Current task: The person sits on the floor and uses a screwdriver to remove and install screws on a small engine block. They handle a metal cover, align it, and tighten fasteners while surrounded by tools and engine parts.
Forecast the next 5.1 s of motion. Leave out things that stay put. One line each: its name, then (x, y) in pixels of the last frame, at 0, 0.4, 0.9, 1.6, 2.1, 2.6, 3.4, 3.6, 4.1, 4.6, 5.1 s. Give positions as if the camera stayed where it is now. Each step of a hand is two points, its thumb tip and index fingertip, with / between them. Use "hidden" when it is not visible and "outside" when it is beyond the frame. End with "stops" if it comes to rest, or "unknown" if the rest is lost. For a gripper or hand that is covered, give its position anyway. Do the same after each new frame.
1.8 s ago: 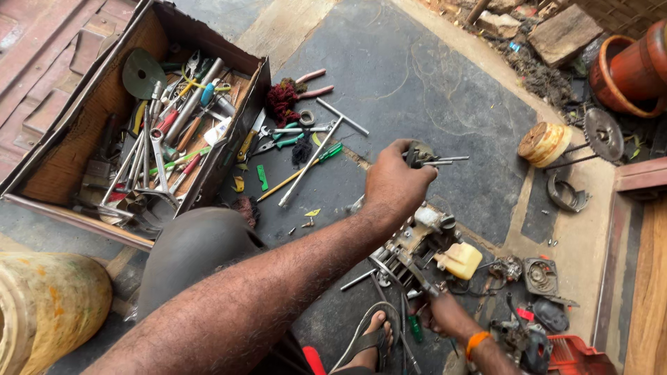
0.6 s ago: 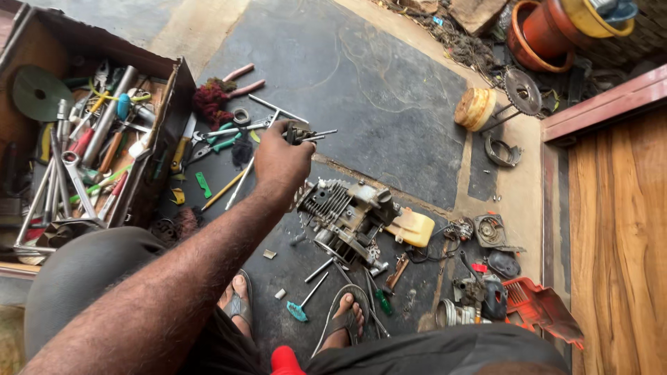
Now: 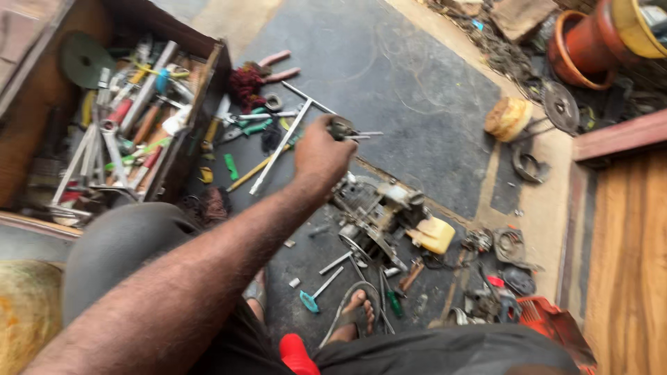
perforated metal cover with black mount: (341, 133) (363, 179) (367, 189) (384, 215) (375, 222) (377, 218) (376, 215) (376, 216) stops
long metal screw: (370, 134) (393, 147) (392, 147) hidden hidden hidden hidden hidden hidden hidden hidden
left hand: (352, 148)/(336, 122) (378, 162)/(365, 141) (376, 160)/(362, 140) (353, 158)/(345, 158) (343, 192)/(340, 181) (349, 198)/(345, 183) (352, 201)/(351, 187) (351, 202)/(349, 189) (353, 200)/(348, 190) stops
right hand: outside/(343, 328) (410, 172)/(407, 154) (378, 158)/(393, 130) (369, 186)/(370, 152) (352, 196)/(358, 160) (355, 199)/(356, 163) (375, 192)/(374, 175) (374, 195)/(372, 185) (370, 195)/(371, 186) stops

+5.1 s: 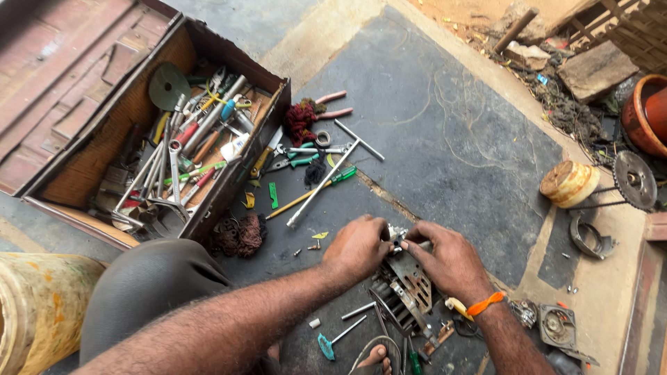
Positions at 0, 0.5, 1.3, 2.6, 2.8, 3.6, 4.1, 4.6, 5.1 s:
perforated metal cover with black mount: (411, 275) (413, 269) (413, 272) (413, 274) (413, 272) (407, 273) (408, 275) (407, 270) (398, 261)
left hand: (389, 245)/(383, 237) (388, 245)/(384, 238) (392, 265)/(389, 231) (395, 263)/(391, 231) (394, 262)/(390, 231) (385, 247)/(383, 236) (383, 244)/(382, 240) (382, 242)/(381, 234) (367, 239)/(371, 221)
right hand: (406, 244)/(410, 238) (406, 242)/(409, 237) (407, 245)/(409, 238) (407, 243)/(411, 236) (408, 243)/(412, 237) (407, 247)/(412, 239) (406, 247)/(409, 237) (431, 293)/(422, 268) outside

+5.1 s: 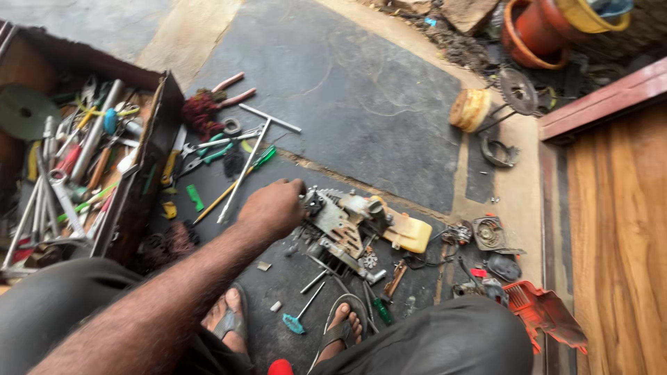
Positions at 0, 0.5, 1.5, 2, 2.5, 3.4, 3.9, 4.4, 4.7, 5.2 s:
perforated metal cover with black mount: (336, 223) (308, 219) (295, 223) (292, 222) (295, 222) (330, 227) (338, 233) stops
smartphone: hidden outside (458, 372) (459, 371) (461, 358) hidden hidden hidden hidden hidden
left hand: (299, 211)/(300, 194) (281, 214)/(276, 191) (262, 212)/(251, 199) (261, 214)/(248, 200) (265, 215)/(251, 200) (293, 217)/(291, 202) (305, 221)/(304, 205) (317, 223)/(310, 209) (317, 223)/(309, 213) (321, 238)/(314, 206)
right hand: (543, 330)/(522, 245) outside/(533, 331) (437, 348)/outside (446, 343)/outside (457, 330)/(490, 355) (490, 237)/(510, 209) (330, 211)/(332, 189) (333, 214)/(333, 200) (330, 213)/(330, 199) (375, 211)/(370, 198)

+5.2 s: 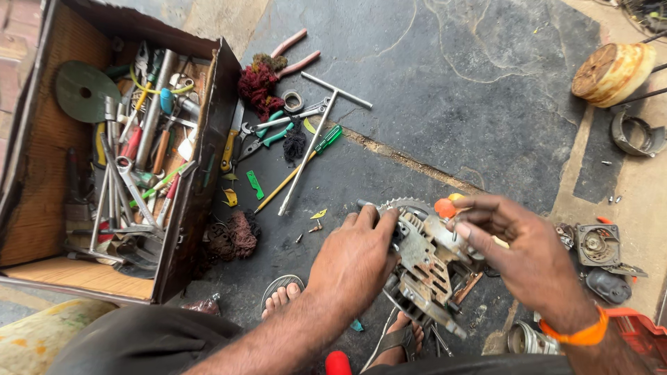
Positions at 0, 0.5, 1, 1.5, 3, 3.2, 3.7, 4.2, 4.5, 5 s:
perforated metal cover with black mount: (421, 257) (424, 267) (426, 270) (424, 271) (415, 247) stops
long metal screw: (454, 233) (442, 253) (431, 251) (414, 241) hidden hidden hidden hidden hidden hidden
left hand: (396, 259)/(389, 217) (387, 268)/(398, 230) (386, 267)/(400, 231) (389, 261)/(402, 231) (380, 232)/(382, 204) (382, 229)/(378, 205) (382, 227)/(375, 211) stops
right hand: (466, 232)/(460, 212) (460, 263)/(453, 243) (452, 263)/(444, 242) (430, 254)/(425, 234) (407, 225)/(411, 207) (407, 224)/(408, 202) (406, 222)/(407, 201) (405, 225)/(408, 206) (403, 222)/(411, 209) (402, 216)/(411, 210)

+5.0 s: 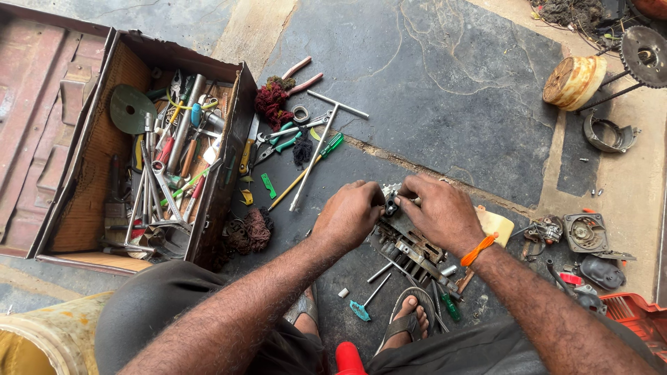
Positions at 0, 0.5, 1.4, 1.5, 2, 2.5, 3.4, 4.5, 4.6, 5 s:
perforated metal cover with black mount: (411, 233) (404, 226) (416, 232) (417, 231) (416, 232) (415, 234) (416, 221) stops
teal T-handle screwdriver: (367, 302) (367, 302) (367, 302) (367, 302) (367, 302) (367, 302) (365, 302) (345, 323) (360, 319) (406, 168)
left hand: (383, 211)/(377, 203) (381, 207)/(377, 201) (385, 211)/(379, 204) (386, 212)/(380, 204) (387, 210)/(374, 204) (385, 207)/(378, 202) (389, 208)/(379, 199) (382, 205)/(382, 199) (379, 201)/(382, 194) (385, 205)/(389, 185)
right hand: (399, 202)/(407, 198) (403, 193)/(408, 195) (406, 200)/(413, 195) (404, 203)/(411, 195) (400, 207)/(409, 196) (399, 210)/(408, 196) (350, 343)/(364, 321) (338, 342)/(342, 314) (370, 336)/(372, 320) (415, 181)/(404, 156)

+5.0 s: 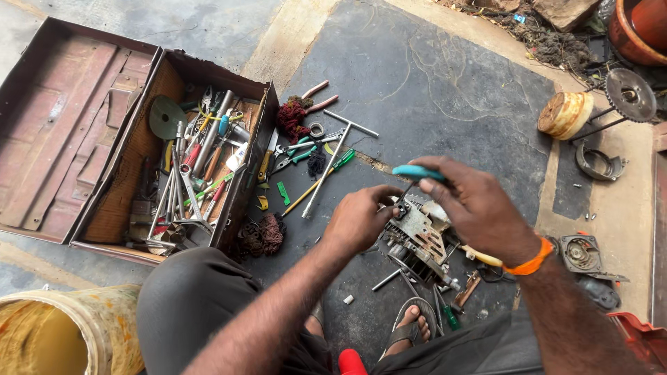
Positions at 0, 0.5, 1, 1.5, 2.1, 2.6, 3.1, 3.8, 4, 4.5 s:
perforated metal cover with black mount: (419, 229) (419, 231) (420, 230) (420, 232) (419, 231) (410, 235) (417, 240) (413, 238) (418, 243) (411, 240)
teal T-handle screwdriver: (415, 177) (404, 183) (401, 192) (403, 189) (401, 195) (402, 191) (393, 201) (391, 195) (397, 205) (396, 190)
left hand: (393, 212)/(397, 195) (399, 206)/(397, 198) (400, 208)/(393, 202) (397, 210)/(392, 202) (396, 214)/(394, 207) (389, 214)/(388, 210) (389, 217)/(387, 212) (391, 217)/(388, 214) (390, 217)/(392, 212) (380, 211)/(379, 215)
right hand: (423, 185)/(414, 164) (415, 190)/(406, 172) (422, 192)/(402, 172) (408, 202)/(392, 172) (416, 193)/(395, 162) (390, 192)/(387, 164) (397, 212)/(394, 183) (387, 206)/(395, 187) (394, 180)/(389, 170) (392, 199)/(392, 157)

